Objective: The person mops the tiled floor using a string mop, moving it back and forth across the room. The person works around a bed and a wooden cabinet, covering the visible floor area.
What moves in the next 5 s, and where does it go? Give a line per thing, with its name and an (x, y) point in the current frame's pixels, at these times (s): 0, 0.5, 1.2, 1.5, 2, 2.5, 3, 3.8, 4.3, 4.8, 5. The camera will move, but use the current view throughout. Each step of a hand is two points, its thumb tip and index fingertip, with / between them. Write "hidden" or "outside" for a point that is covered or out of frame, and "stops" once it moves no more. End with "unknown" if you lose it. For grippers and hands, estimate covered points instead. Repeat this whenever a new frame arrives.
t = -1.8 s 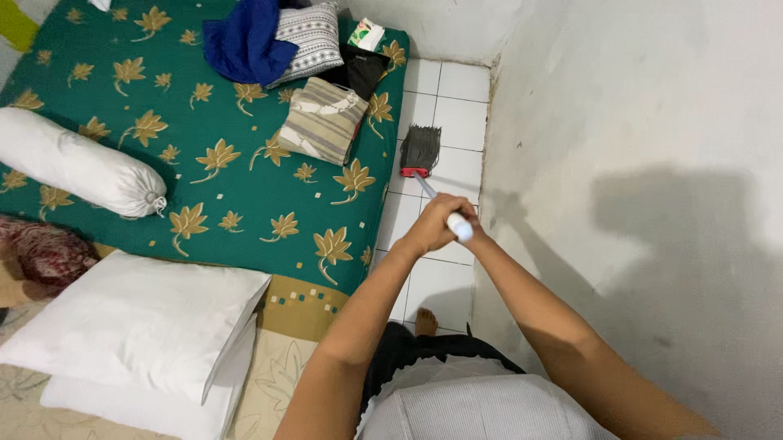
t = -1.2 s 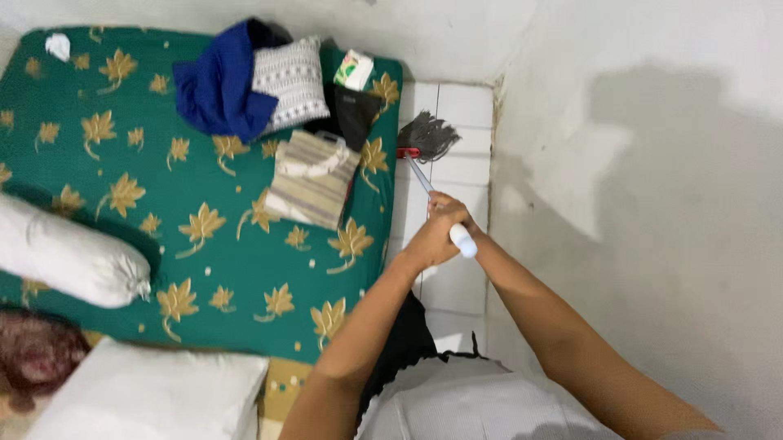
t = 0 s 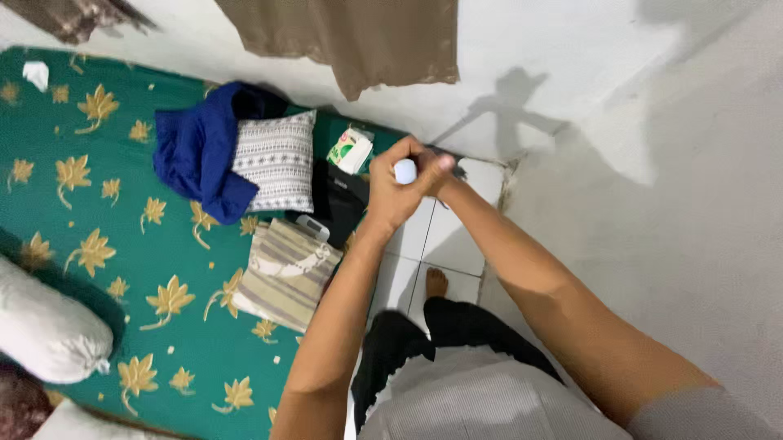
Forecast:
string mop with pale blue handle: (418, 169) (431, 153) (458, 153) (454, 144) (464, 162) (462, 171) (466, 169) (459, 175) (470, 185) (465, 198) (445, 207)
left hand: (448, 161)/(428, 167) (434, 132)/(423, 150) (456, 132)/(475, 123) (493, 133)/(507, 124) (485, 156)/(493, 158) (461, 159)/(468, 156) (502, 169)/(504, 174) (456, 154)/(466, 155) (513, 177)/(515, 170) (461, 208)/(471, 203) (413, 232)/(421, 226)
right hand: (394, 180)/(400, 165) (394, 165)/(397, 150) (427, 160)/(428, 148) (432, 143)/(426, 138) (434, 167)/(432, 163) (433, 166)/(431, 153) (430, 163)/(422, 157) (427, 171)/(429, 156) (459, 163)/(448, 160) (443, 201)/(442, 196) (413, 209)/(416, 211)

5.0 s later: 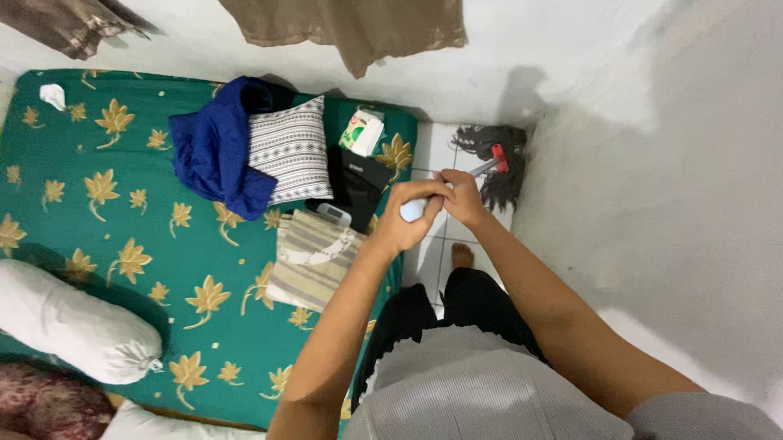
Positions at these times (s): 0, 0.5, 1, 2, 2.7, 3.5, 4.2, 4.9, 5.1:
string mop with pale blue handle: (470, 175) (418, 223) (463, 223) (432, 246) (450, 243) (468, 252) (435, 258) (446, 275) (422, 289)
left hand: (441, 200)/(449, 194) (434, 251)/(442, 245) (438, 277)/(448, 278) (447, 279)/(454, 285) (454, 260)/(458, 253) (457, 296)/(463, 298) (475, 269)/(469, 270) (441, 296)/(448, 288) (452, 295)/(455, 287)
right hand: (435, 182)/(439, 184) (399, 208)/(392, 195) (433, 222)/(447, 232) (413, 230)/(415, 222) (417, 225)/(426, 218) (444, 238)/(448, 232) (404, 234)/(418, 210) (431, 248)/(437, 233) (404, 261)/(410, 241)

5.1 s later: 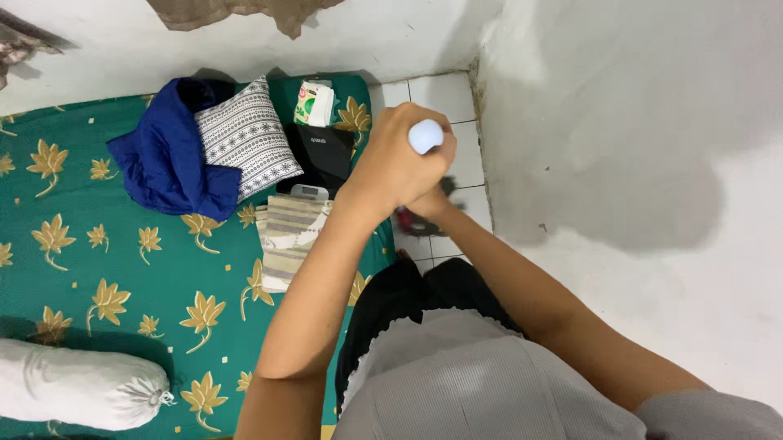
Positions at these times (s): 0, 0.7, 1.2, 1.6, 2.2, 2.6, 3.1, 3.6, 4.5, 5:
string mop with pale blue handle: (416, 183) (499, 240) (487, 292) (499, 332) (505, 305) (493, 344) (499, 348) (501, 327) (505, 346) (459, 397)
left hand: (449, 137)/(448, 135) (535, 276)/(539, 271) (523, 342)/(521, 333) (563, 387)/(563, 368) (533, 366)/(539, 360) (555, 382)/(553, 365) (568, 401)/(570, 387) (529, 390)/(532, 380) (535, 407)/(536, 393) outside
right hand: (390, 181)/(390, 160) (473, 244)/(471, 236) (436, 277)/(432, 263) (469, 299)/(454, 301) (467, 281)/(475, 285) (442, 310)/(434, 290) (457, 310)/(449, 297) (458, 305)/(456, 295) (465, 328)/(462, 317) (416, 357)/(417, 344)

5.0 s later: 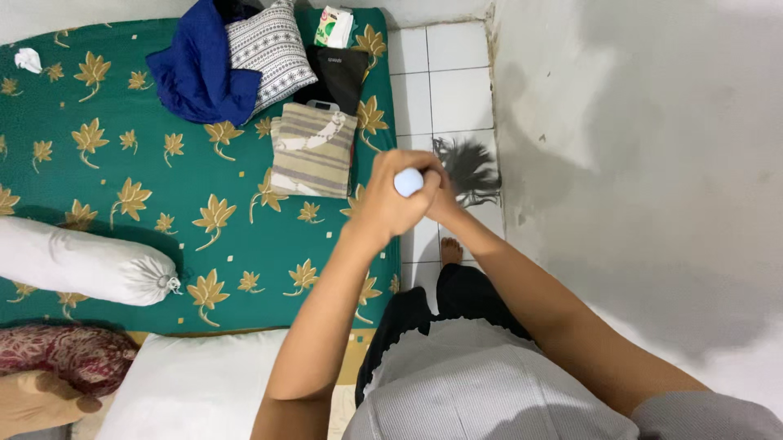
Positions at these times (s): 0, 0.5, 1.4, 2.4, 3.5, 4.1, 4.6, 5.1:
string mop with pale blue handle: (434, 178) (426, 249) (430, 248) (436, 246) (452, 259) (445, 307) (509, 348) (498, 425)
left hand: (434, 173)/(440, 173) (460, 248)/(463, 242) (467, 237)/(466, 236) (436, 254)/(440, 257) (445, 284)/(453, 281) (495, 316)/(495, 308) (543, 433)/(549, 430) outside
right hand: (402, 185)/(404, 174) (403, 225)/(404, 214) (396, 227)/(406, 204) (415, 226)/(418, 214) (429, 251)/(428, 240) (411, 265)/(416, 243) (470, 320)/(470, 313) (443, 393)/(446, 370)

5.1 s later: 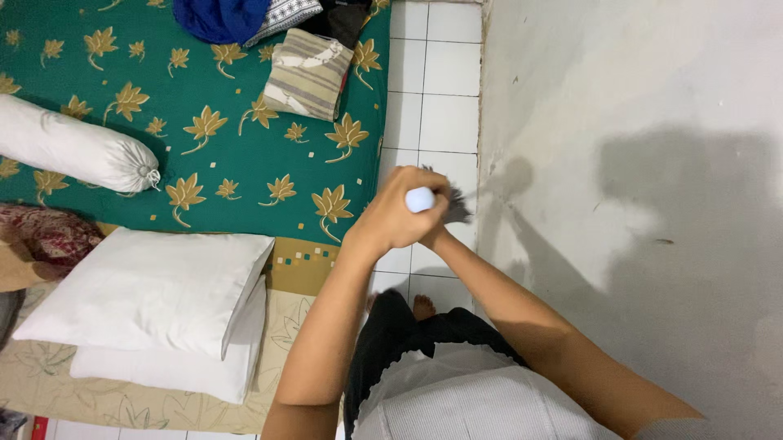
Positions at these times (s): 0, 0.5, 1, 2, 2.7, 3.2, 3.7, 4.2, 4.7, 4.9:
string mop with pale blue handle: (428, 202) (436, 223) (433, 235) (433, 252) (422, 277) (413, 320) (345, 390) (342, 385) (334, 375) (327, 392)
left hand: (442, 201)/(437, 202) (490, 242)/(491, 239) (434, 233)/(436, 229) (430, 254)/(438, 251) (466, 276)/(468, 277) (393, 354)/(402, 354) outside outside outside (320, 423)/(337, 416)
right hand: (389, 213)/(394, 195) (433, 211)/(424, 204) (405, 228)/(411, 215) (408, 238)/(415, 222) (391, 250)/(387, 234) (393, 305)/(395, 287) (318, 343)/(326, 325) (341, 354)/(346, 345) (336, 358)/(340, 347) (323, 350)/(326, 342)

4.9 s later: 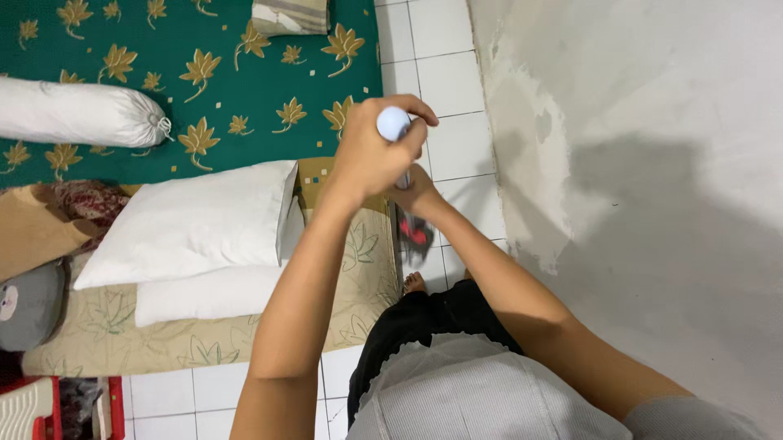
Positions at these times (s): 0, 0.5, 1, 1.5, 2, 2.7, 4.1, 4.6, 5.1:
string mop with pale blue handle: (404, 181) (433, 186) (455, 164) (457, 182) (493, 182) (530, 308) (535, 374) (515, 386) (487, 342)
left hand: (421, 126)/(432, 127) (443, 162)/(457, 159) (459, 178)/(473, 173) (474, 143)/(490, 149) (512, 240)/(525, 232) (574, 305)/(583, 301) (604, 415)/(599, 408) (574, 417)/(570, 419) (551, 425)/(549, 418)
right hand: (382, 182)/(383, 178) (405, 173)/(406, 161) (425, 172)/(429, 168) (445, 187)/(451, 179) (467, 189)/(477, 189) (497, 283)/(511, 291) (494, 343)/(494, 317) (479, 348)/(484, 347) (461, 323)/(474, 321)

